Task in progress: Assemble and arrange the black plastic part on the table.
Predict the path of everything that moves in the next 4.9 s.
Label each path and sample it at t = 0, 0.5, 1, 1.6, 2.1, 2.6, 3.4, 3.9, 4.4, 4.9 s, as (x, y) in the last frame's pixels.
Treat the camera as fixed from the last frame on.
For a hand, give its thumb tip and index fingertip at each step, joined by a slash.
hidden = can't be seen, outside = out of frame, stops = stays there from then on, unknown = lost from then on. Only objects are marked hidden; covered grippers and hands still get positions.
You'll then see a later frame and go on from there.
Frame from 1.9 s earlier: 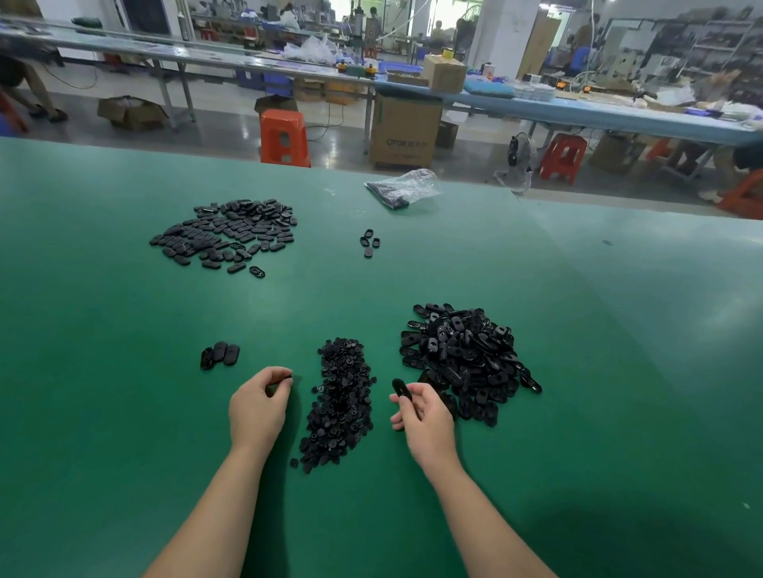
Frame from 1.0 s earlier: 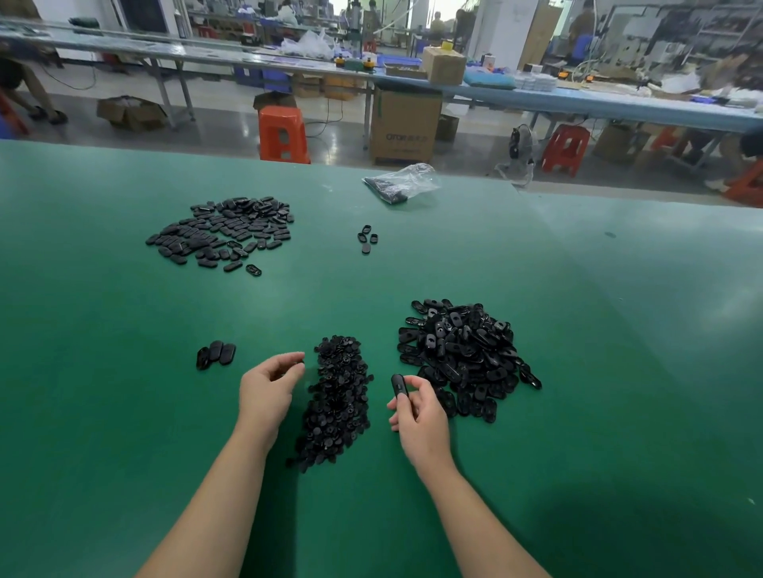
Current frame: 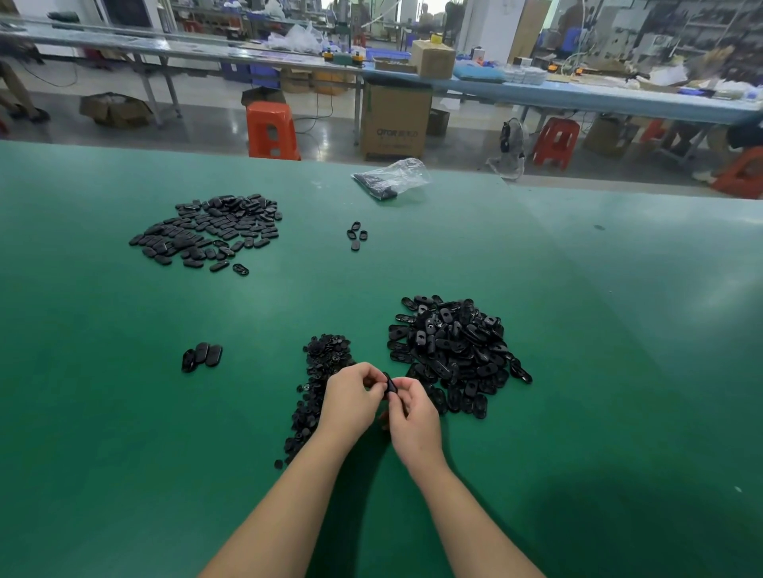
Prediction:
black oval plastic shell: (391, 386) (391, 387) (385, 388) (385, 389) (386, 389) (387, 389) (391, 389) (390, 388) (249, 366) (226, 356)
left hand: (379, 384)/(386, 385) (377, 385)/(384, 388) (384, 394)/(375, 389) (378, 388)/(375, 390) (378, 387)/(377, 391) (378, 389)/(376, 393) (384, 390)/(379, 394) (382, 386)/(390, 378) (249, 368)/(237, 372) (236, 378)/(225, 367)

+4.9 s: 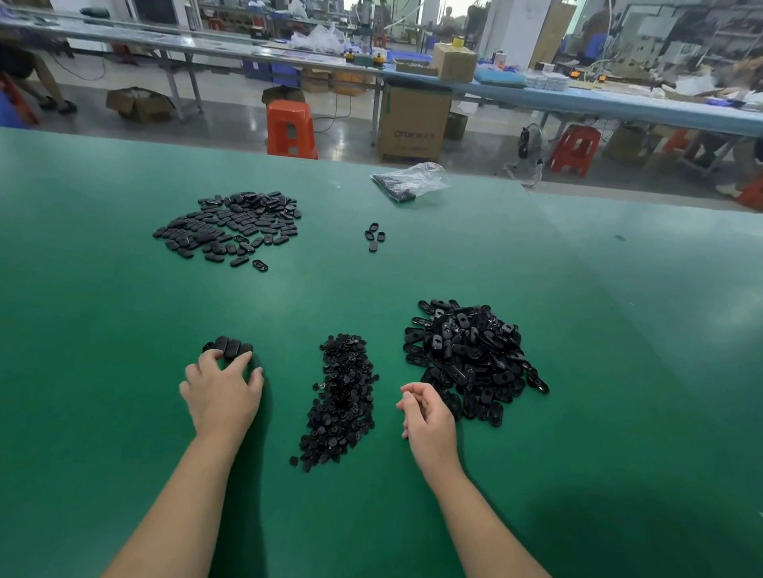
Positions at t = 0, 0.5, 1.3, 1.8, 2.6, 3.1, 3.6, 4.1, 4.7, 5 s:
black oval plastic shell: (207, 349) (197, 352) (190, 351) (194, 346) stops
black oval plastic shell: hidden hidden hidden hidden hidden hidden hidden (430, 405) (417, 380) (401, 389)
left hand: (254, 373)/(243, 361) (219, 368)/(203, 356) (185, 358)/(183, 357) (185, 358)/(186, 350) (230, 365)/(227, 347) (310, 378)/(312, 377) (313, 381)/(316, 376) (307, 378)/(304, 384) (306, 380)/(306, 382) (299, 376)/(302, 373)
right hand: (406, 395)/(399, 395) (405, 396)/(397, 396) (404, 396)/(396, 398) (405, 395)/(396, 398) (404, 397)/(395, 399) (403, 398)/(396, 400) (393, 406)/(387, 403) (429, 404)/(432, 395) (413, 392)/(416, 365) (401, 394)/(397, 392)

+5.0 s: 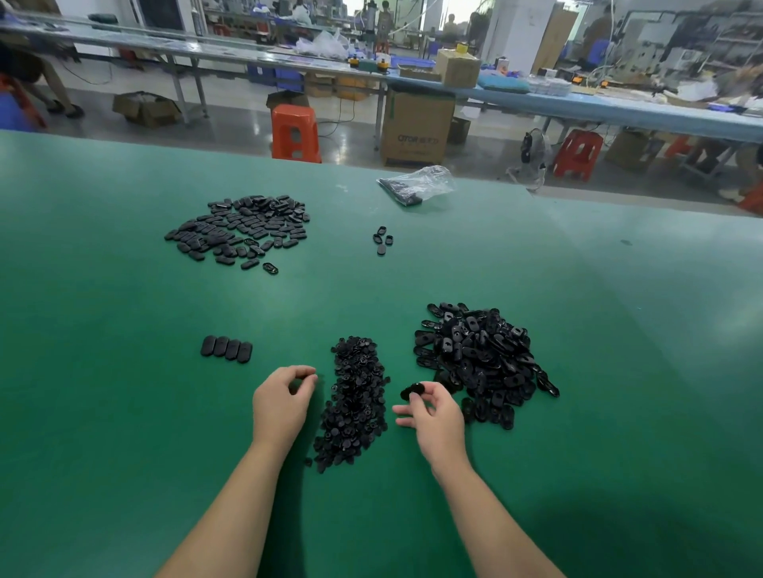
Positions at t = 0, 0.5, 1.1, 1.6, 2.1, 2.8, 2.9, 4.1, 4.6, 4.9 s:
small black plastic insert: (315, 374) (309, 367) (332, 377) (400, 388) hidden hidden hidden hidden hidden hidden
left hand: (311, 377)/(315, 375) (306, 370)/(310, 365) (331, 379)/(339, 377) (394, 391)/(399, 391) (399, 387)/(400, 384) (398, 393)/(401, 382) (399, 393)/(401, 383) (402, 390)/(402, 394) (397, 392)/(407, 389) (389, 385)/(398, 373)
right hand: (413, 397)/(409, 394) (405, 401)/(403, 379) (409, 396)/(402, 388) (407, 399)/(400, 388) (410, 397)/(401, 388) (414, 395)/(405, 389) (413, 397)/(402, 391) (412, 396)/(404, 391) (413, 395)/(409, 395) (413, 392)/(409, 388)

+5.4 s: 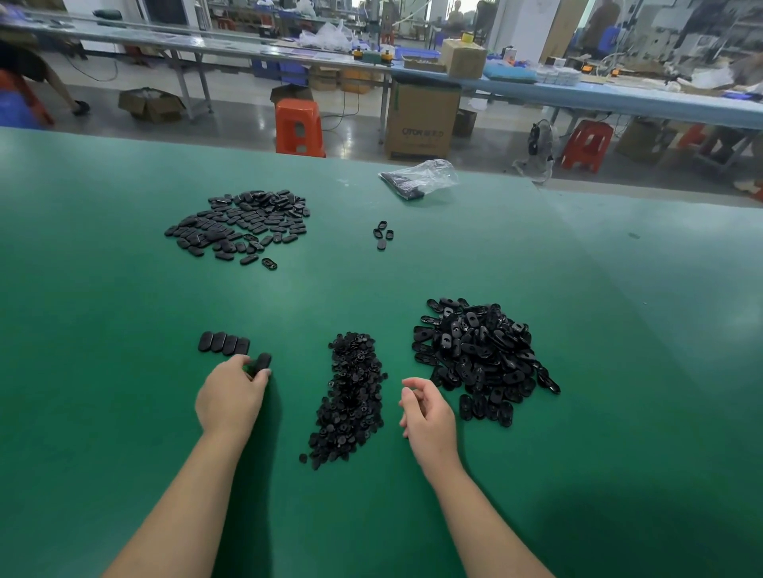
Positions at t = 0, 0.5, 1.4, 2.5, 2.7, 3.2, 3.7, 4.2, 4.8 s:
black oval plastic shell: (261, 364) (257, 350) stops
black oval plastic shell: (466, 406) (466, 406) (466, 406) (466, 406) (466, 406) (429, 403) (415, 402) (399, 385) (401, 387)
black oval plastic shell: (479, 408) (479, 408) (479, 408) (479, 400) hidden hidden hidden (457, 403) (457, 403)
left hand: (261, 368)/(249, 365) (257, 362)/(246, 349) (326, 371)/(326, 375) (324, 372)/(323, 378) (324, 372)/(322, 377) (327, 375)/(322, 383) (313, 367)/(312, 376) (318, 373)/(322, 370) (322, 362)/(325, 360)
right hand: (406, 391)/(400, 387) (404, 391)/(397, 390) (403, 395)/(395, 395) (454, 407)/(461, 392) (451, 415)/(453, 405) (422, 399)/(430, 393) (417, 399)/(416, 391) (401, 394)/(398, 390) (402, 397)/(403, 374)

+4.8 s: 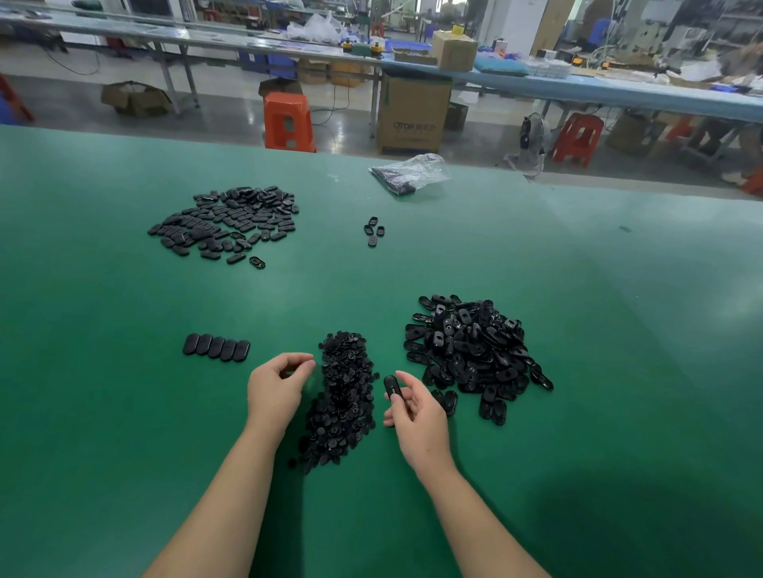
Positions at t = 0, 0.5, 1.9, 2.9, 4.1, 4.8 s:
small black plastic insert: (312, 361) (340, 359) (394, 392) hidden hidden hidden
left hand: (312, 363)/(315, 361) (340, 367)/(342, 360) (394, 397)/(394, 395) (383, 387)/(381, 395) (382, 387)/(386, 384) (383, 388)/(387, 386)
right hand: (394, 397)/(394, 374) (401, 395)/(395, 389) (399, 398)/(399, 395) (401, 388)/(387, 399) (395, 393)/(391, 393) (398, 394)/(391, 389)

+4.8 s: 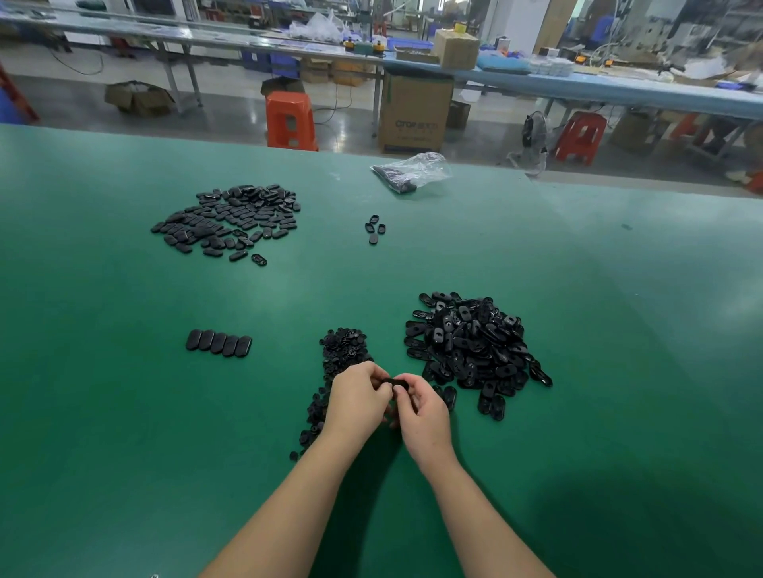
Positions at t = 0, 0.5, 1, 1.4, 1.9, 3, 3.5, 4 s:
black oval plastic shell: (395, 383) (394, 383) (397, 382) (397, 384) (275, 355) (252, 347) stops
left hand: (383, 383)/(387, 381) (383, 385)/(384, 386) (388, 382)/(390, 383) (388, 383)/(395, 366) (277, 355)/(269, 358) (269, 363)/(268, 357) (301, 376)/(313, 374) (305, 453)/(307, 379)

